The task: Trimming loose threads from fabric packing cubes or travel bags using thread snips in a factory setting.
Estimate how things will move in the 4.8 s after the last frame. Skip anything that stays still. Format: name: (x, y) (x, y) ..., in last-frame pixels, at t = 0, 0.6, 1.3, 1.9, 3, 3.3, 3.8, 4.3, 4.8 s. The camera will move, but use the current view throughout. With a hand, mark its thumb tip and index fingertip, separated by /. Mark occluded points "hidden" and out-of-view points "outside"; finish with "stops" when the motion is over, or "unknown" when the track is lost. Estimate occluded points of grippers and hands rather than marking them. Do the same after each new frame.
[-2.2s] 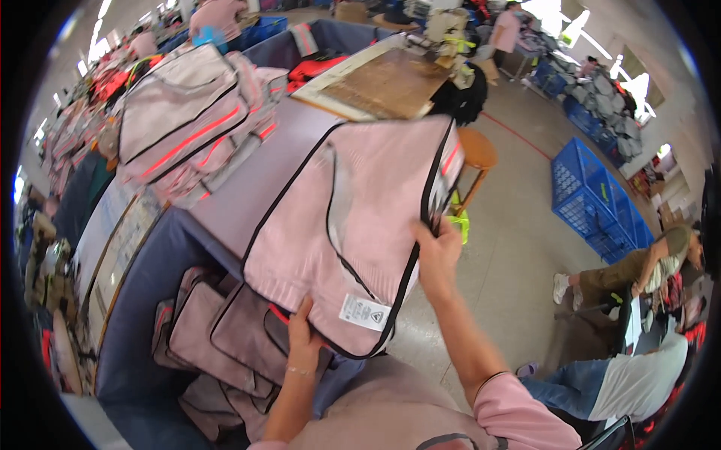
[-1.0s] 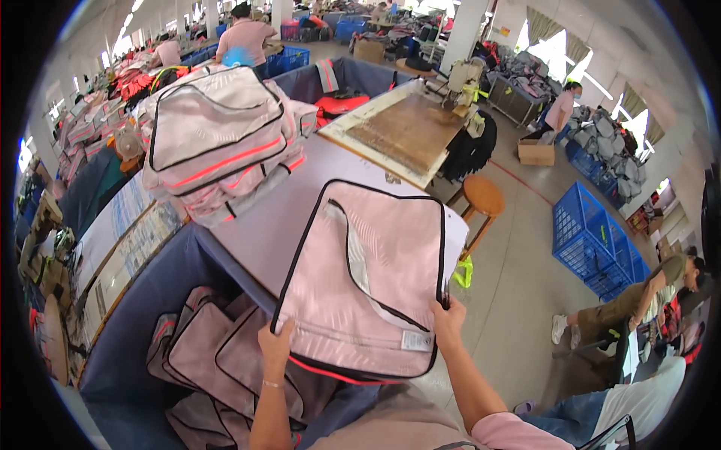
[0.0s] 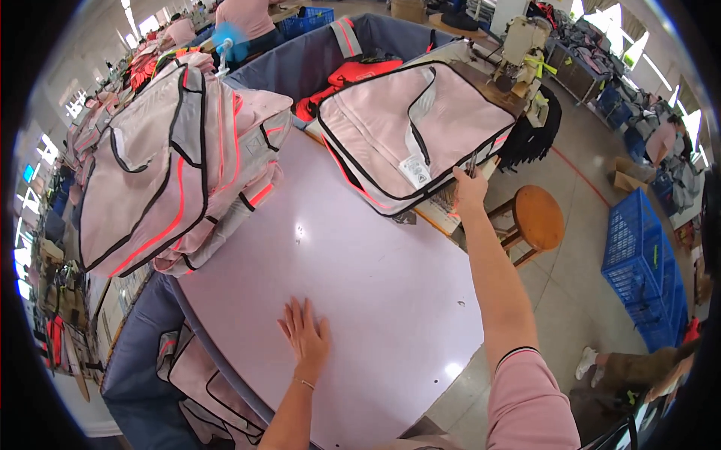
pink packing cube with black trim: (411, 129) (406, 144) (392, 148) (372, 166) stops
pink packing cube with black trim: (244, 405) (244, 405) (244, 405) (244, 405) (138, 441) outside (317, 389) (319, 398) (271, 443)
thread snips with orange cord: (471, 169) (471, 165) (465, 201) (356, 342) (324, 338) (389, 371) (486, 404) outside outside
left hand: (321, 319)/(305, 300) (325, 325)/(311, 306) (329, 318)/(317, 302) (259, 386)/(255, 377) outside outside outside (256, 411)/(280, 406) (256, 434)/(270, 433)
right hand: (453, 169)/(461, 166) (460, 177)/(461, 171) (448, 195)/(456, 197) (355, 342)/(351, 326) (316, 345)/(320, 336) (434, 379)/(425, 346) (480, 402)/(479, 400) (303, 448)/(313, 447) outside

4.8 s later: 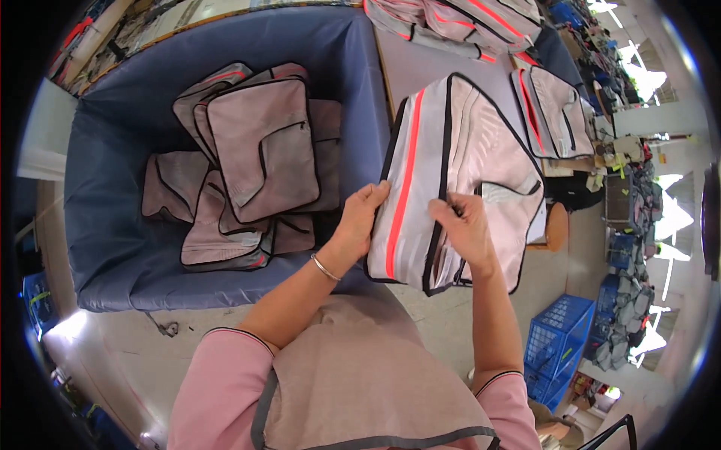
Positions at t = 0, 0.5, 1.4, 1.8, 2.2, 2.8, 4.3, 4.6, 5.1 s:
pink packing cube with black trim: (462, 186) (494, 165) (482, 155) (462, 150) (440, 164) (435, 169) (430, 167) (429, 169) (423, 172)
thread snips with orange cord: (454, 208) (499, 203) (569, 194) (512, 202) (549, 223) (406, 294) (394, 204) (394, 207) (385, 205)
left hand: (386, 183)/(396, 192) (445, 213)/(438, 201) (405, 211)/(396, 214) (386, 190)/(364, 160) (332, 159)/(331, 157) (345, 151)/(347, 152) (364, 211)/(371, 197) (364, 213)/(372, 198) (355, 210)/(365, 199)
right hand: (433, 202)/(445, 222) (467, 201)/(498, 187) (555, 194)/(556, 184) (495, 200)/(492, 182) (517, 223)/(514, 209) (403, 295)/(395, 268) (402, 216)/(413, 203) (404, 218)/(415, 207) (396, 214)/(407, 207)

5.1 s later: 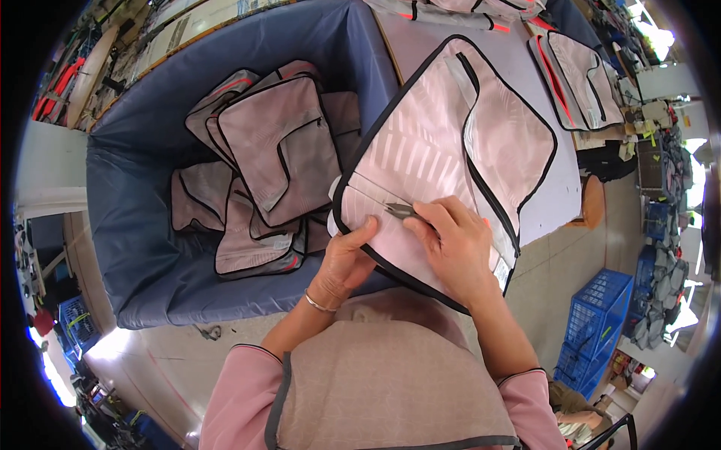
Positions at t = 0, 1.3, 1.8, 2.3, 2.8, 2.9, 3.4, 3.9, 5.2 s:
pink packing cube with black trim: (442, 169) (447, 166) (445, 169) (443, 165) (446, 170) (447, 168) (453, 166) stops
thread snips with orange cord: (402, 211) (424, 218) (426, 218) (418, 192) (415, 196) (430, 196) (457, 239) (457, 230) (488, 244)
left hand: (372, 217)/(384, 202) (387, 202)/(397, 194) (387, 203)/(399, 195) (375, 204)/(375, 200) (413, 248)/(403, 222) (417, 250)/(409, 221) (434, 236)/(430, 209) (436, 233)/(432, 207) (445, 240)/(442, 227)
right hand: (415, 219)/(425, 211) (430, 231)/(444, 218) (433, 227)/(448, 218) (402, 207)/(423, 184) (401, 206)/(419, 184) (415, 202)/(430, 182) (461, 251)/(476, 240) (463, 243)/(476, 233) (482, 250)/(496, 242)

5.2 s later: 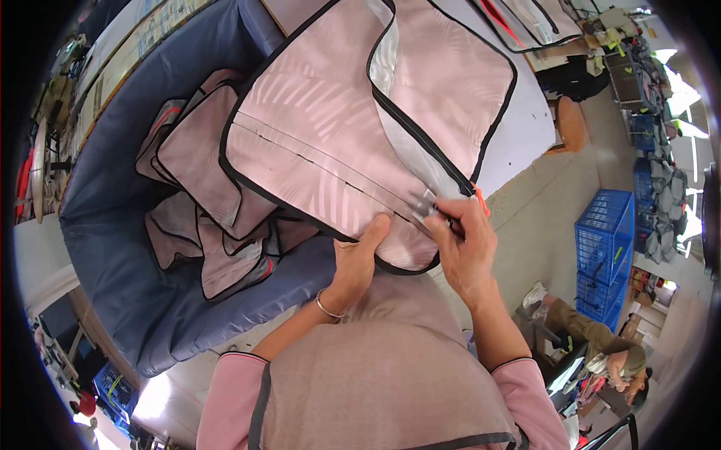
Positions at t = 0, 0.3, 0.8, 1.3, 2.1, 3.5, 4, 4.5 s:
pink packing cube with black trim: (370, 126) (374, 125) (376, 127) (374, 129) (371, 122) (429, 125) (392, 133) (388, 128)
thread snips with orange cord: (434, 210) (420, 221) (420, 218) (425, 215) (519, 181) (648, 182) (547, 146) (499, 173)
left hand: (384, 216)/(381, 201) (391, 218)/(395, 209) (389, 216)/(389, 204) (387, 218)/(387, 205) (284, 203)/(276, 197) (317, 186)/(339, 180) (284, 182)/(286, 173) (174, 202)/(177, 189)
right hand: (428, 219)/(442, 206) (425, 235)/(441, 221) (426, 229)/(440, 222) (429, 227)/(442, 217) (506, 169)/(498, 176) (560, 73)/(573, 95) (524, 133)/(528, 139) (471, 157)/(468, 160)

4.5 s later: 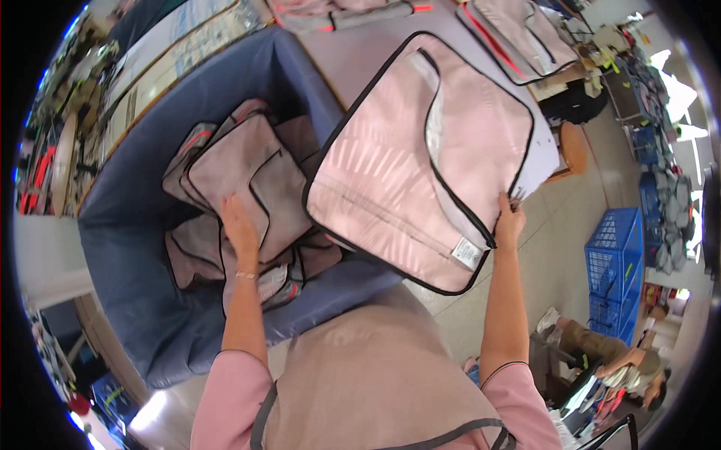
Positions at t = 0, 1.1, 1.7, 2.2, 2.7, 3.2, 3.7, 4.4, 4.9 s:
pink packing cube with black trim: (420, 163) (553, 27) (523, 29) (530, 28) (537, 29) stops
pink packing cube with black trim: (250, 186) (250, 186) (250, 186) (250, 186) (250, 186) (250, 186) (261, 186) (236, 165) (199, 100)
thread snips with orange cord: (515, 201) (607, 137) hidden hidden hidden (414, 135) (429, 141) (420, 137) (419, 136)
left hand: (217, 217)/(219, 206) outside (452, 101)/(451, 96) (445, 125)/(445, 121) (463, 130)/(464, 125) (324, 186)/(325, 172) (214, 175)/(209, 160) (213, 173)/(211, 172) (117, 174)/(104, 178)
right hand: (491, 189)/(488, 192) (605, 122)/(598, 127) (559, 64)/(557, 71) (567, 61)/(563, 70) (563, 89)/(564, 90) (422, 139)/(414, 121) (429, 142)/(420, 127) (425, 139)/(413, 122) (414, 138)/(415, 129)

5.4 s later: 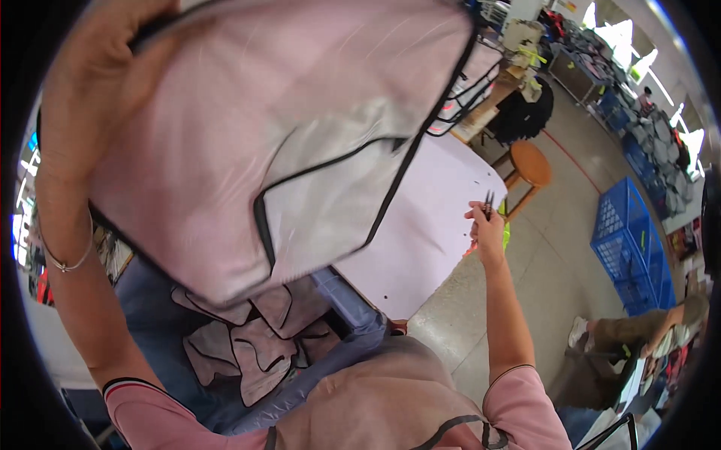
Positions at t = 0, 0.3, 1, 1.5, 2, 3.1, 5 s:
pink packing cube with black trim: (282, 141) (387, 201) (390, 224) (410, 243) (391, 208) (387, 226) (351, 194)
thread snips with orange cord: (488, 206) (528, 251) (488, 239) (494, 220) (422, 115) (349, 299) (343, 238)
left hand: (178, 50)/(158, 43) (298, 235)/(295, 240) (312, 270)/(294, 252) (349, 322)/(338, 314) (392, 367)/(402, 360) (330, 302)/(333, 298) (340, 254)/(330, 238)
right hand: (476, 207)/(470, 205) (517, 249)/(513, 250) (478, 235)/(474, 244) (484, 221)/(491, 224) (415, 129)/(412, 118) (346, 303)/(369, 297) (351, 240)/(341, 227)

